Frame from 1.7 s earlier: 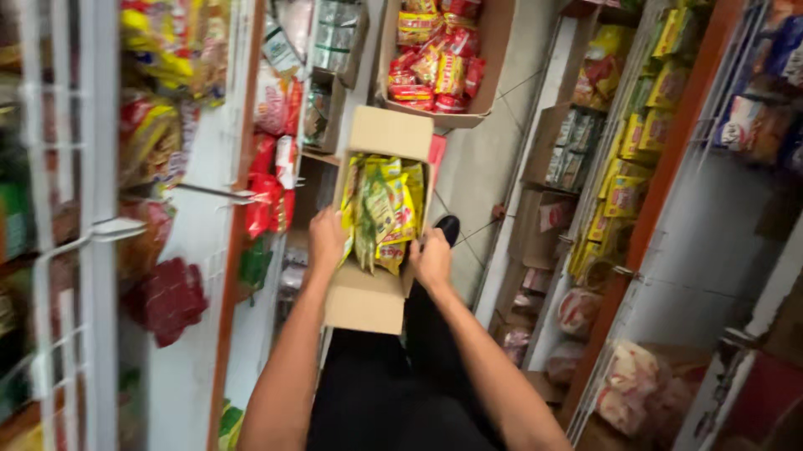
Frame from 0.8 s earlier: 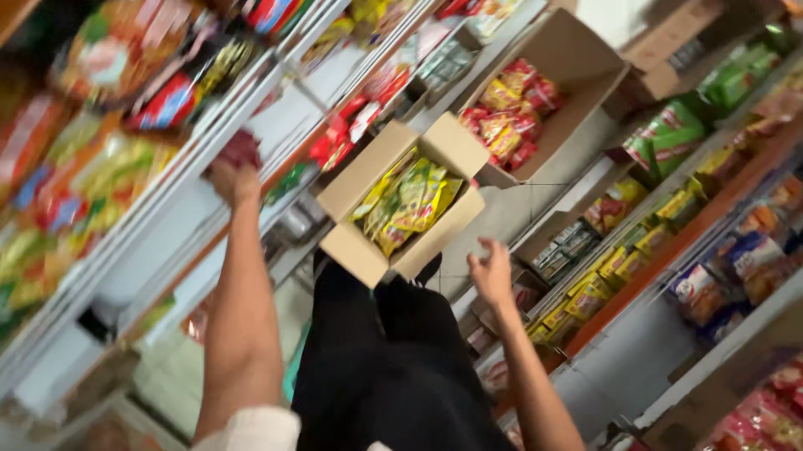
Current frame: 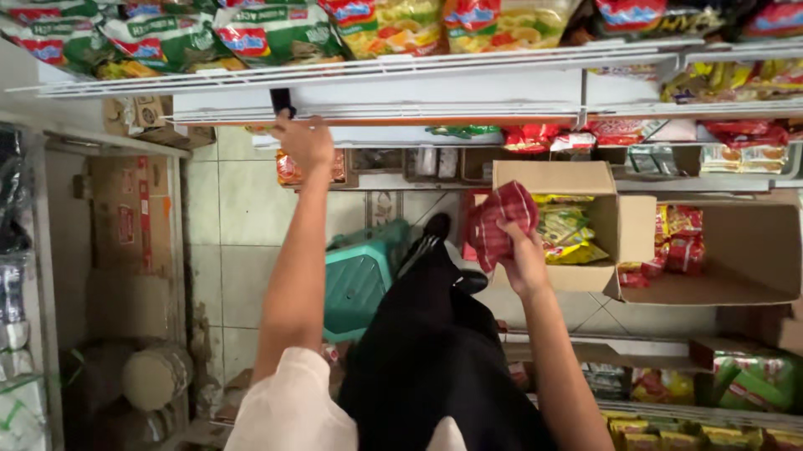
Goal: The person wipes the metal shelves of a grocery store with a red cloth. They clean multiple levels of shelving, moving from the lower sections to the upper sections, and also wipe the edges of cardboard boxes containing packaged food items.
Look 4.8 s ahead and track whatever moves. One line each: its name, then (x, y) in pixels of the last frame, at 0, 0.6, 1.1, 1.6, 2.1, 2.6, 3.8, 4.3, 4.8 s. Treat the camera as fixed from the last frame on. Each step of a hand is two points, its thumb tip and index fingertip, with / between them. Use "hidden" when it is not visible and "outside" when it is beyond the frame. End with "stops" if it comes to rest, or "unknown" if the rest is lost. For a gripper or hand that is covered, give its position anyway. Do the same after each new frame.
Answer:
red checked cloth: (501, 223) (467, 201) (423, 200) (404, 239) (433, 263) (421, 258) (583, 311) (543, 383) (556, 422)
black handheld barcode scanner: (281, 101) (284, 112) (353, 137) (421, 207) (429, 227) (418, 222) (635, 275) (618, 383) (609, 391)
teal plastic stool: (358, 286) (358, 286) (358, 286) (358, 286) (353, 289) (357, 257) (383, 237) stops
left hand: (314, 116)/(282, 109) (281, 105)/(287, 107) (356, 192)/(356, 188) (420, 273)/(410, 259) (353, 313)/(321, 338) (359, 281)/(317, 293) (588, 254)/(596, 252) (590, 372)/(589, 373) (594, 376)/(601, 370)
right hand: (502, 223)/(505, 212) (469, 201)/(470, 192) (427, 204)/(419, 194) (409, 242)/(401, 231) (441, 265)/(433, 250) (425, 259)/(417, 242) (591, 315)/(581, 290) (553, 394)/(555, 368) (560, 434)/(568, 427)

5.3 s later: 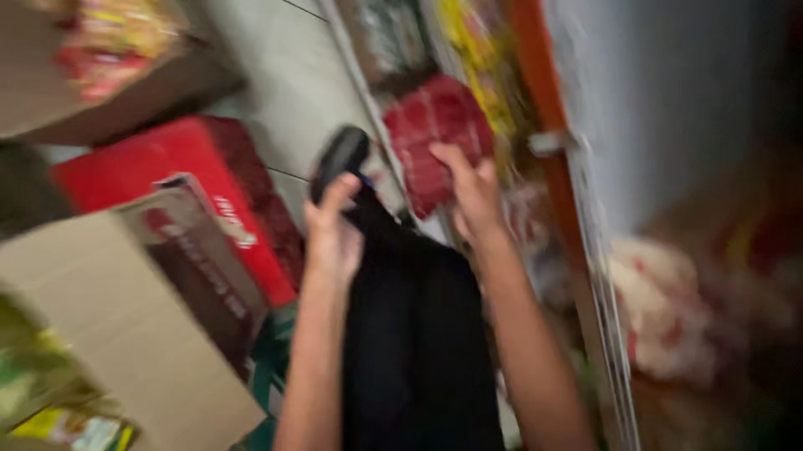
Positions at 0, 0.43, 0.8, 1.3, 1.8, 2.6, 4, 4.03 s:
red checked cloth: (435, 138) (535, 413) outside outside outside outside outside outside
black handheld barcode scanner: (345, 173) (498, 371) outside outside outside stops
left hand: (352, 178)/(341, 151) (498, 396)/(498, 337) outside outside outside outside outside outside
right hand: (438, 151)/(441, 135) (539, 430)/(557, 396) outside outside outside outside outside outside

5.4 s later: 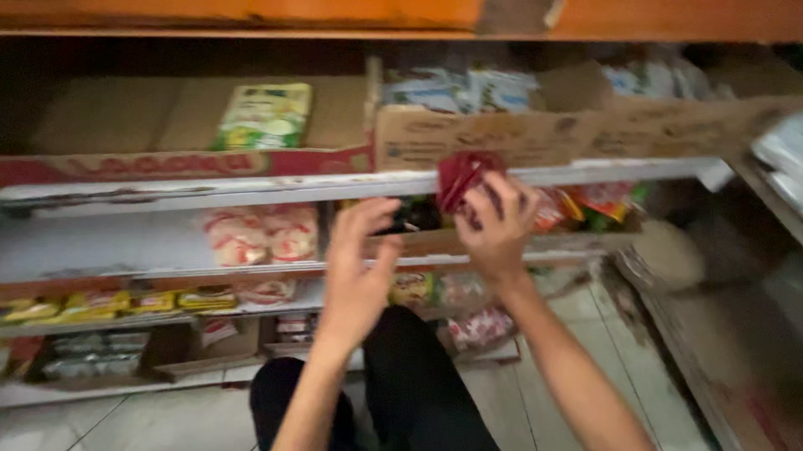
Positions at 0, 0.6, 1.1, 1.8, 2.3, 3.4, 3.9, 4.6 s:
red checked cloth: (468, 180) (584, 180) (494, 284) (557, 268) (544, 269) (505, 270) (474, 269) (574, 267)
left hand: (393, 241)/(389, 204) (461, 264)/(466, 239) (438, 292)/(448, 251) (441, 291)/(445, 252) (439, 288)/(444, 252) stops
right hand: (467, 207)/(470, 193) (565, 199)/(589, 181) (504, 282)/(505, 279) (552, 268)/(581, 266) (541, 267)/(565, 265) (501, 269)/(530, 254) (465, 275)/(500, 259) (566, 265)/(603, 262)

